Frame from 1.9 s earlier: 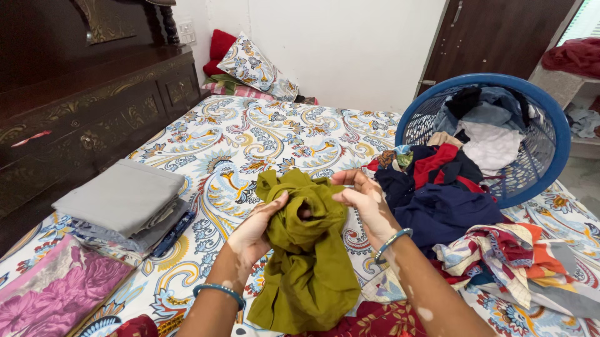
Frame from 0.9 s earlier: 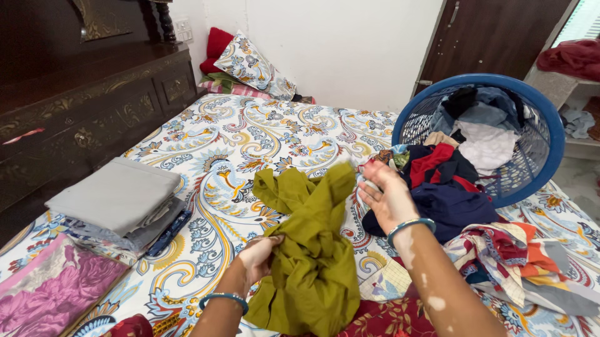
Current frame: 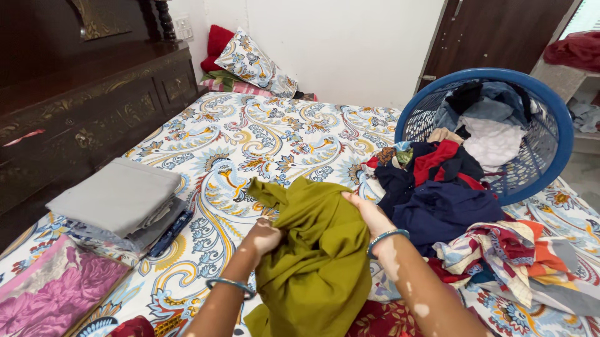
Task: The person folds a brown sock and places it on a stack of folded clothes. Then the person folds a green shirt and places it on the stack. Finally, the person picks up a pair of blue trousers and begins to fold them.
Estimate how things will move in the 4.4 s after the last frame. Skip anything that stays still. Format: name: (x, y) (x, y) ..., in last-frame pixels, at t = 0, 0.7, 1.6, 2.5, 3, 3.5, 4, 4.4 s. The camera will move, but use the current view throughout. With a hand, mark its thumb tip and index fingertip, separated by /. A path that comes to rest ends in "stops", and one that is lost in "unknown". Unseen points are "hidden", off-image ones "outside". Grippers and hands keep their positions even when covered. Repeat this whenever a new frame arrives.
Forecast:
olive green shirt: (314, 255) (315, 254) (301, 252) (300, 255) (298, 255) (322, 256) (317, 225) (300, 252)
left hand: (283, 230)/(283, 231) (297, 240)/(304, 239) (298, 219)/(302, 221) (284, 213)/(292, 217) (276, 211)/(286, 210) (270, 204)/(259, 220) (293, 200)/(281, 201) (247, 234)/(243, 235)
right hand: (345, 194)/(330, 199) (354, 199)/(351, 197) (344, 245)/(331, 199) (320, 261)/(310, 212) (325, 237)/(322, 232) (344, 196)/(346, 201) (367, 161)/(363, 167) (346, 186)/(353, 195)

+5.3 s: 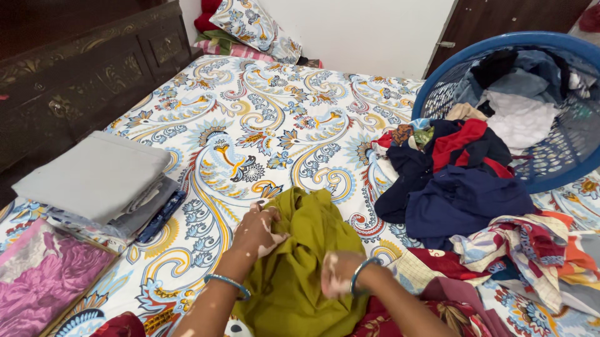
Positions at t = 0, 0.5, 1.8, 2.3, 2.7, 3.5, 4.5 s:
olive green shirt: (300, 264) (299, 262) (296, 257) (303, 225) (301, 258) (299, 257) (324, 231)
left hand: (286, 236)/(275, 216) (271, 212)/(253, 212) (262, 254)/(259, 244) (208, 188)/(202, 192) (219, 232)/(217, 219) (202, 181)/(201, 189) (279, 194)/(283, 198)
right hand: (334, 287)/(328, 292) (327, 209)/(328, 198) (311, 234)/(316, 230) (416, 173)/(423, 171) (394, 209)/(395, 194) (387, 167)/(386, 169) (404, 108)/(394, 112)

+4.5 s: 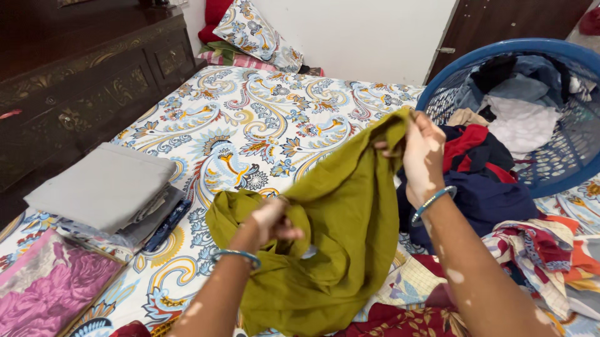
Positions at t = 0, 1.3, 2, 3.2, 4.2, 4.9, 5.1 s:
olive green shirt: (328, 239) (290, 256) (290, 230) (282, 199) (257, 226) (272, 133) (303, 107)
left hand: (283, 203)/(287, 207) (237, 209)/(220, 214) (237, 156)/(228, 168) (160, 80)/(162, 96) (202, 134)/(188, 145) outside outside
right hand: (405, 117)/(394, 121) (348, 254)/(357, 244) (271, 306)/(268, 258) (398, 195)/(398, 197) (306, 201)/(294, 173) (310, 132)/(307, 129) (361, 90)/(344, 91)

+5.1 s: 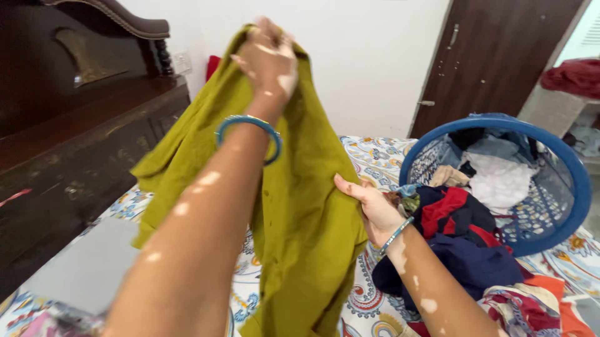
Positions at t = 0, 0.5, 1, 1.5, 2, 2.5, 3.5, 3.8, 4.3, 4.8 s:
olive green shirt: (286, 192) (308, 270) (299, 279) (290, 296) (295, 294) (297, 296) (295, 299) (299, 299) (294, 302) (295, 303)
left hand: (287, 38)/(278, 36) (288, 240)/(289, 245) (273, 327)/(269, 324) outside/(192, 320) outside outside outside outside outside outside
right hand: (337, 181)/(323, 178) (376, 283)/(384, 272) outside/(333, 319) outside outside outside outside outside outside outside

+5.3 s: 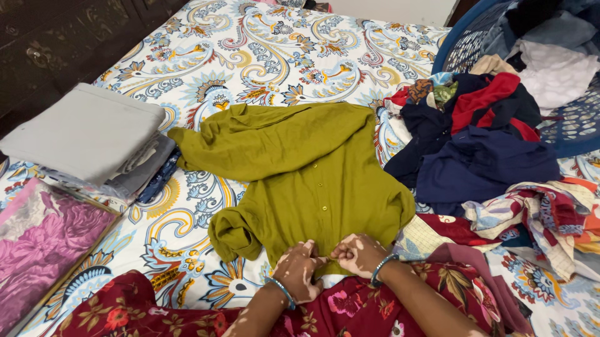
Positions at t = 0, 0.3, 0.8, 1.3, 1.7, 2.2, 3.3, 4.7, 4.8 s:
olive green shirt: (302, 183) (301, 180) (298, 170) (291, 137) (298, 160) (302, 167) (311, 168) stops
left hand: (320, 285)/(324, 261) (319, 271)/(317, 266) (267, 236)/(263, 213) (180, 103)/(184, 97) (209, 172)/(202, 170) (242, 201)/(233, 197) (170, 219)/(154, 209) (297, 223)/(287, 211) (299, 223)/(292, 212)
right hand: (340, 261)/(338, 259) (332, 274)/(333, 250) (354, 219)/(351, 211) (366, 146)/(374, 117) (390, 158)/(385, 145) (382, 172)/(379, 159) (373, 219)/(358, 210) (360, 213)/(360, 202) (355, 210)/(356, 201)

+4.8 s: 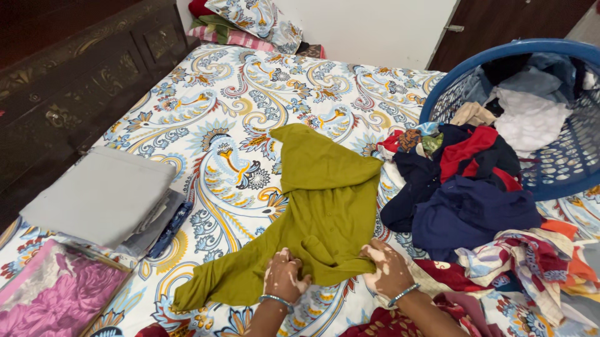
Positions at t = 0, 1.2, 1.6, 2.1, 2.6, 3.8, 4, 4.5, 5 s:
olive green shirt: (319, 220) (322, 228) (326, 223) (327, 221) (341, 210) (324, 172) (320, 189) outside (318, 98)
left hand: (308, 277)/(300, 266) (275, 289)/(287, 265) (275, 281)/(268, 251) (275, 268)/(272, 266) (285, 247)/(272, 240) (272, 208)/(265, 196) (271, 217)/(264, 210) outside (207, 142)/(213, 140)
right hand: (362, 266)/(363, 256) (382, 289)/(376, 291) (381, 267)/(377, 267) (394, 228)/(385, 227) (435, 232)/(420, 208) (377, 104)/(379, 77) (367, 117)/(367, 95) outside (406, 160)/(388, 135)

